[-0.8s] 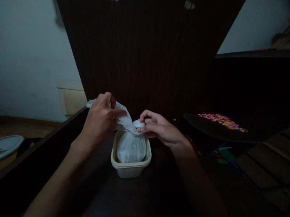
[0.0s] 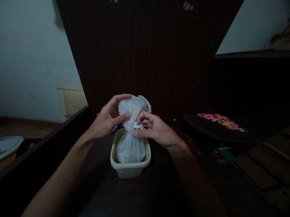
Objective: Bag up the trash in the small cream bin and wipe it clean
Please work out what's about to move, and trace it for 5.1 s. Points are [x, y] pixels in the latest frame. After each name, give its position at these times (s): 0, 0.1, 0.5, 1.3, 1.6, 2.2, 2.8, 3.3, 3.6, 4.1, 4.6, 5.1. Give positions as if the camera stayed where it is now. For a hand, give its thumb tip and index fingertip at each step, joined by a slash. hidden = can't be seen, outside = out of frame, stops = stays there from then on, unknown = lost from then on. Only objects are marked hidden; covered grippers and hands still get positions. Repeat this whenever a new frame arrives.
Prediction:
filled white plastic bag: [132, 133] [132, 132] [132, 135] [132, 136] [132, 136] [132, 140] [132, 141] [132, 139] [133, 139] [133, 139] [132, 144] [132, 143]
left hand: [133, 116]/[130, 99] [134, 116]/[123, 100] [135, 111]/[131, 116] [135, 113]/[135, 110] [137, 116]/[133, 111] [135, 123]/[141, 122] [137, 123]/[138, 122] [136, 119]/[134, 117] [137, 123]/[130, 111] [135, 124]/[131, 117] [134, 127]/[137, 116] [135, 123]/[126, 123]
right hand: [132, 136]/[139, 125] [133, 132]/[138, 125] [137, 127]/[138, 125] [134, 116]/[138, 123] [132, 129]/[136, 129] [140, 130]/[141, 123] [139, 122]/[144, 117] [141, 123]/[144, 117] [140, 123]/[140, 115] [142, 124]/[142, 116] [140, 131]/[139, 121] [145, 130]/[138, 115]

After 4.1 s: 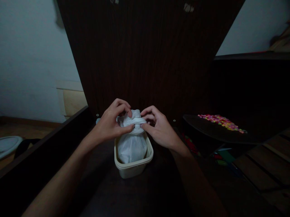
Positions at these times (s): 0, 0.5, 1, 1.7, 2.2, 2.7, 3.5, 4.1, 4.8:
filled white plastic bag: [133, 140] [132, 145] [132, 144] [133, 145] [134, 144] [134, 147] [133, 143] [133, 142] [133, 147]
left hand: [135, 124]/[131, 118] [134, 128]/[137, 117] [135, 124]/[126, 123] [135, 126]/[137, 126] [135, 124]/[136, 126] [137, 127]/[141, 128] [133, 122]/[129, 123] [133, 123]/[134, 120] [131, 128]/[142, 128]
right hand: [142, 125]/[142, 116] [140, 132]/[139, 122] [145, 131]/[138, 116] [145, 129]/[141, 121] [145, 129]/[144, 120] [144, 129]/[142, 121] [139, 127]/[139, 119] [142, 127]/[147, 117] [141, 133]/[141, 121]

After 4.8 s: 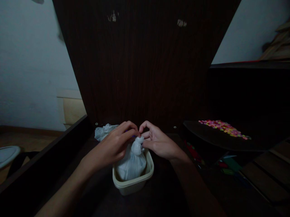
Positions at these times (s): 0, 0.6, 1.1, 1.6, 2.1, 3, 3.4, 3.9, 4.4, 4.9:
filled white plastic bag: [133, 162] [132, 160] [133, 158] [132, 155] [133, 157] [134, 156] [133, 156] [133, 156] [133, 159] [135, 159]
left hand: [130, 140]/[141, 140] [135, 137]/[138, 140] [137, 137]/[138, 132] [134, 132]/[133, 122] [132, 138]/[131, 139] [135, 145]/[133, 140] [134, 138]/[133, 137] [138, 140]/[136, 131] [141, 150]/[143, 130] [141, 153]/[148, 129]
right hand: [140, 146]/[140, 133] [143, 139]/[144, 128] [141, 136]/[143, 132] [135, 134]/[137, 132] [142, 136]/[139, 135] [143, 127]/[141, 124] [138, 149]/[138, 127] [147, 137]/[138, 134] [145, 136]/[154, 133] [152, 130]/[158, 126]

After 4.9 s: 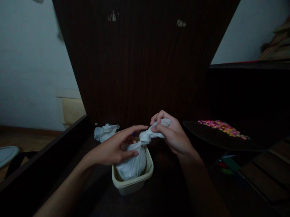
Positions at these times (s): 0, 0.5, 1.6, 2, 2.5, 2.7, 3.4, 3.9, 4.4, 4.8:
filled white plastic bag: [134, 159] [134, 159] [135, 154] [133, 161] [133, 162] [131, 163] [123, 160] [161, 121] [155, 127] [153, 135]
small cream bin: [132, 174] [132, 174] [132, 174] [132, 174] [132, 174] [132, 174] [132, 174] [132, 168] stops
left hand: [140, 153]/[147, 129] [145, 143]/[146, 139] [144, 141]/[139, 145] [144, 142]/[143, 141] [145, 147]/[143, 144] [143, 142]/[137, 130] [126, 118]/[133, 126] [134, 142]/[135, 142] [134, 145]/[141, 145] [135, 143]/[140, 142]
right hand: [151, 129]/[158, 125] [145, 133]/[147, 130] [160, 117]/[164, 108] [144, 139]/[133, 135] [147, 137]/[142, 138] [142, 147]/[128, 135] [145, 130]/[142, 126] [170, 98]/[173, 95] [158, 114]/[158, 111] [157, 128]/[155, 125]

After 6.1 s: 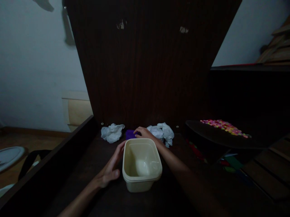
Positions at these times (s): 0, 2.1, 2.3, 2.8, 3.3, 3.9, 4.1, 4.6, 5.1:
small cream bin: [141, 165] [143, 164] [143, 164] [144, 162] [142, 155] [144, 156] [144, 156] stops
purple cloth: [131, 134] [131, 132] [132, 127] [142, 125] [160, 140] [143, 174] [142, 173] [142, 161] [142, 158]
left hand: [117, 173]/[128, 142] [134, 194]/[133, 146] [134, 194]/[133, 146] [140, 190]/[134, 145] [137, 166]/[134, 136] [139, 169]/[135, 141] [138, 170]/[134, 141] [141, 177]/[135, 143] [141, 170]/[132, 141]
right hand: [136, 136]/[134, 135] [129, 124]/[131, 122] [131, 124]/[132, 123] [143, 118]/[142, 117] [159, 123]/[156, 123] [134, 185]/[131, 180] [133, 193]/[131, 172] [127, 206]/[128, 172] [127, 199]/[130, 175]

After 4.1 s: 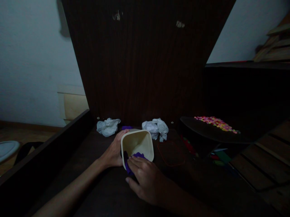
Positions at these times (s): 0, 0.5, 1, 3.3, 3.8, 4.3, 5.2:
purple cloth: [134, 161] [135, 152] [135, 149] hidden [133, 157] [138, 165] hidden
left hand: [132, 161]/[128, 133] [133, 167]/[129, 135] [134, 161]/[126, 133] [134, 165]/[130, 138] [133, 161]/[129, 138] [133, 165]/[129, 137] [134, 168]/[129, 138]
right hand: [125, 181]/[124, 163] [119, 192]/[122, 163] [119, 186]/[124, 166] [126, 195]/[126, 165] [116, 212]/[118, 161] outside/[131, 167] unknown

